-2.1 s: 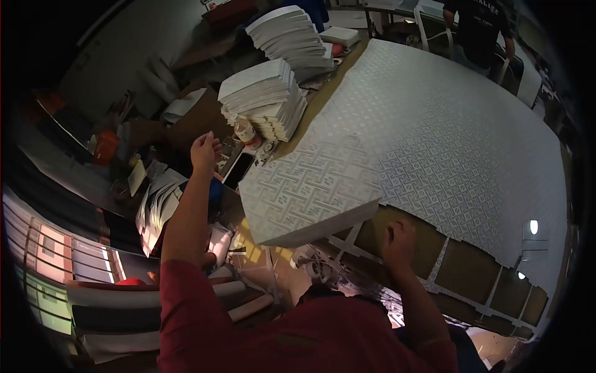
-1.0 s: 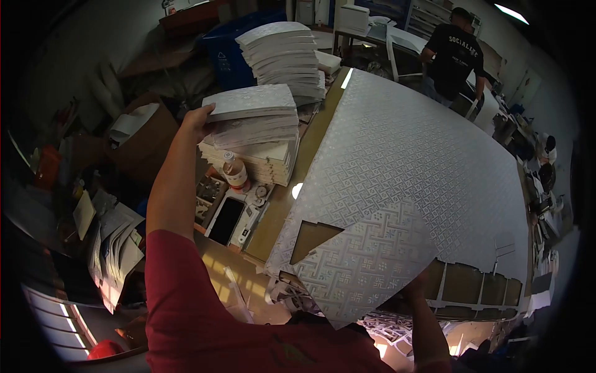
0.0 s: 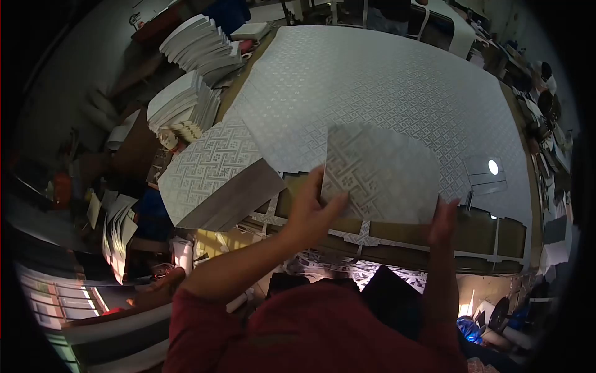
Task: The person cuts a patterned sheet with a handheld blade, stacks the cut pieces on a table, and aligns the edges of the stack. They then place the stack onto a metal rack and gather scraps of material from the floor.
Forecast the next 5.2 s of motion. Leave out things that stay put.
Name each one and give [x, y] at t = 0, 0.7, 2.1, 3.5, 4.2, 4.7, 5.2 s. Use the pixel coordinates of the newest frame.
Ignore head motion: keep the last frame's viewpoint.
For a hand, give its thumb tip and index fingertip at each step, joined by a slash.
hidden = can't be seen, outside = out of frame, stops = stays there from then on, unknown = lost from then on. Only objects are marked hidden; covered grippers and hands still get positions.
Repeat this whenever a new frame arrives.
thin bundle of patterned cut pieces: [382, 173] [357, 206] [351, 208] [201, 164] stops
left hand: [346, 195]/[337, 167] [326, 221]/[308, 198] [323, 219]/[307, 198] [155, 196]/[163, 198] [162, 196]/[162, 189] [164, 196]/[156, 186] [138, 177]/[155, 163]
right hand: [453, 191]/[422, 180] [394, 219]/[401, 196] [377, 222]/[381, 210] [218, 144]/[241, 118] [225, 145]/[244, 119] [228, 144]/[245, 121] [249, 119]/[248, 118]

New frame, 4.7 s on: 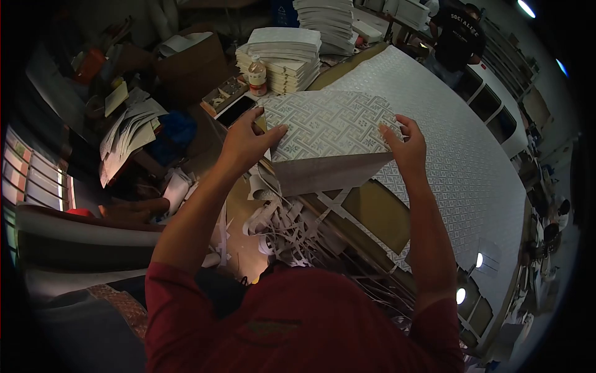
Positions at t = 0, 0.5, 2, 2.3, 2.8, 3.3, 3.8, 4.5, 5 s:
left hand: [284, 130]/[260, 112] [257, 90]/[274, 90] [269, 148]/[271, 139] [260, 137]/[277, 143] [264, 138]/[277, 148] [264, 149]/[279, 147] [255, 164]/[267, 159] [258, 163]/[267, 156] [240, 117]/[265, 112]
right hand: [382, 129]/[396, 120] [415, 125]/[396, 118] [375, 165]/[375, 161] [371, 184]/[371, 176] [288, 197]/[287, 194] [314, 206]/[316, 206] [360, 188]/[361, 172] [365, 192]/[377, 174] [381, 184]/[384, 177]

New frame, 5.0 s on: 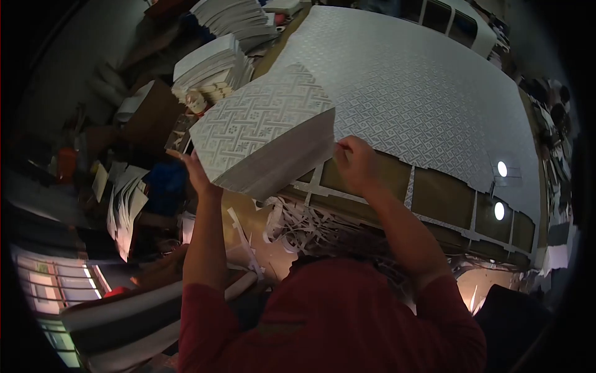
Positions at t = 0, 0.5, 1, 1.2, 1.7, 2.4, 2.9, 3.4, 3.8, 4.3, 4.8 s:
brown wooden stool: hidden hidden hidden hidden hidden hidden hidden hidden [372, 340] [362, 350] [360, 339]
left hand: [183, 154]/[204, 138] [198, 145]/[218, 131] [197, 147]/[220, 140] [200, 147]/[219, 135] [181, 140]/[202, 122] [182, 138]/[206, 120] [189, 131]/[203, 121] [249, 225]/[252, 223] [306, 240]/[306, 236] [288, 262]/[286, 256] [288, 273]/[286, 266]
right hand: [336, 150]/[338, 141] [260, 199]/[261, 197] [245, 193]/[247, 194] [249, 195]/[248, 192] [355, 122]/[341, 132] [356, 99]/[333, 103] [334, 80]/[319, 76] [409, 242]/[404, 241] [358, 343]/[358, 346] [342, 354]/[348, 354] [341, 335]/[342, 337]

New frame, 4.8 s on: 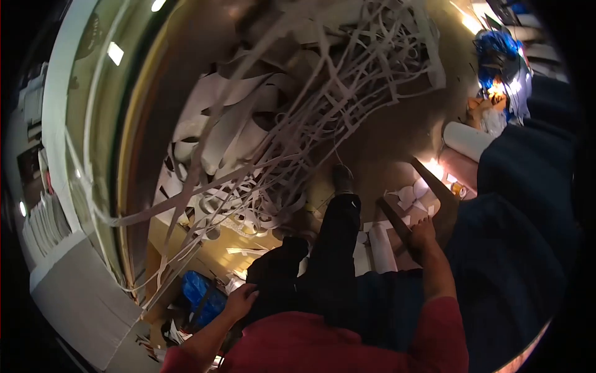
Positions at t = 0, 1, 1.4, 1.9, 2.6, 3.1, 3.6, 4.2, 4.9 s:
left hand: [257, 293]/[252, 286] [263, 289]/[267, 283] [241, 277]/[234, 269] [145, 311]/[137, 316] [143, 309]/[138, 312] [143, 305]/[140, 307] [143, 304]/[140, 304] [143, 312]/[142, 313] [142, 305]/[140, 304]
right hand: [410, 233]/[416, 229] [345, 179]/[351, 174] [314, 144]/[318, 138] [148, 338]/[146, 343] [143, 316]/[137, 321] [143, 318]/[136, 321] [142, 320]/[137, 322] stops

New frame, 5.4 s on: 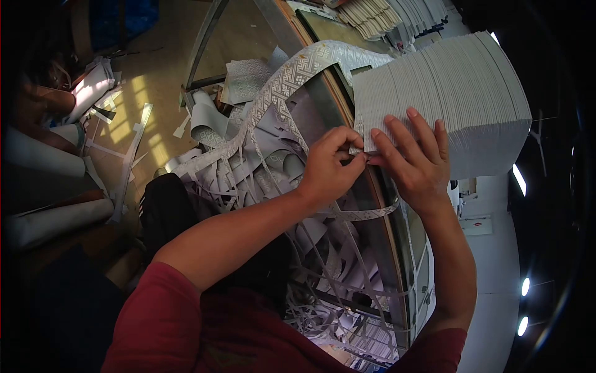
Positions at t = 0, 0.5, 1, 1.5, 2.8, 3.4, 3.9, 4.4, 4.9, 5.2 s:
left hand: [361, 156]/[359, 144] [362, 156]/[360, 141] [363, 154]/[359, 139] [364, 156]/[360, 136] [365, 152]/[357, 133] [315, 137]/[312, 117] [202, 115]/[197, 110] [228, 83]/[226, 83] [269, 171]/[266, 162] [303, 207]/[297, 196]
right hand: [377, 158]/[379, 132] [381, 156]/[382, 134] [381, 156]/[383, 132] [381, 148]/[382, 128] [395, 164]/[396, 143] [346, 230]/[348, 215] [289, 188]/[283, 181] [305, 228]/[299, 226] [290, 300]/[287, 297] [235, 317]/[232, 319]

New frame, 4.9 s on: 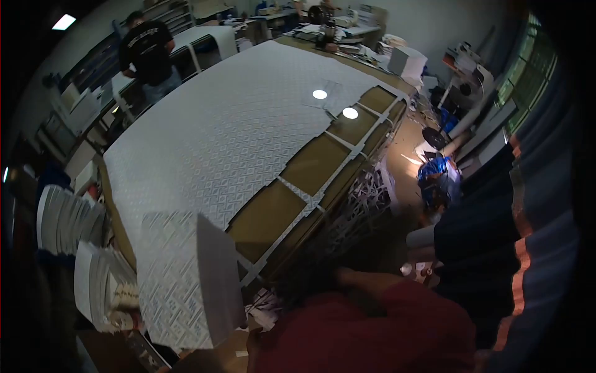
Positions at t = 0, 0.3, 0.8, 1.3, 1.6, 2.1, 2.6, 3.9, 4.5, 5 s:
brown wooden stool: hidden [370, 306] [364, 305] [390, 310] [395, 309] hidden hidden hidden hidden hidden
dark blue curtain with patterned trim: [494, 233] [494, 233] [494, 233] [494, 233] [494, 233] [494, 233] [494, 233] [511, 175] [483, 139] [483, 139]
left hand: [266, 333]/[260, 329] [277, 314]/[271, 310] [295, 314]/[289, 307] [311, 304]/[304, 300] [371, 247]/[364, 247] [405, 193]/[399, 191] [412, 169]/[407, 168] [439, 149]/[434, 149] [436, 156]/[431, 158] [438, 156]/[434, 158]
right hand: [333, 285]/[332, 282] [354, 292]/[357, 292] [346, 331]/[347, 333] [363, 307]/[367, 304] [382, 292]/[383, 293] [440, 232]/[441, 236] [444, 227]/[443, 230] [470, 200]/[470, 204] [456, 170]/[455, 168] [458, 176]/[456, 178]

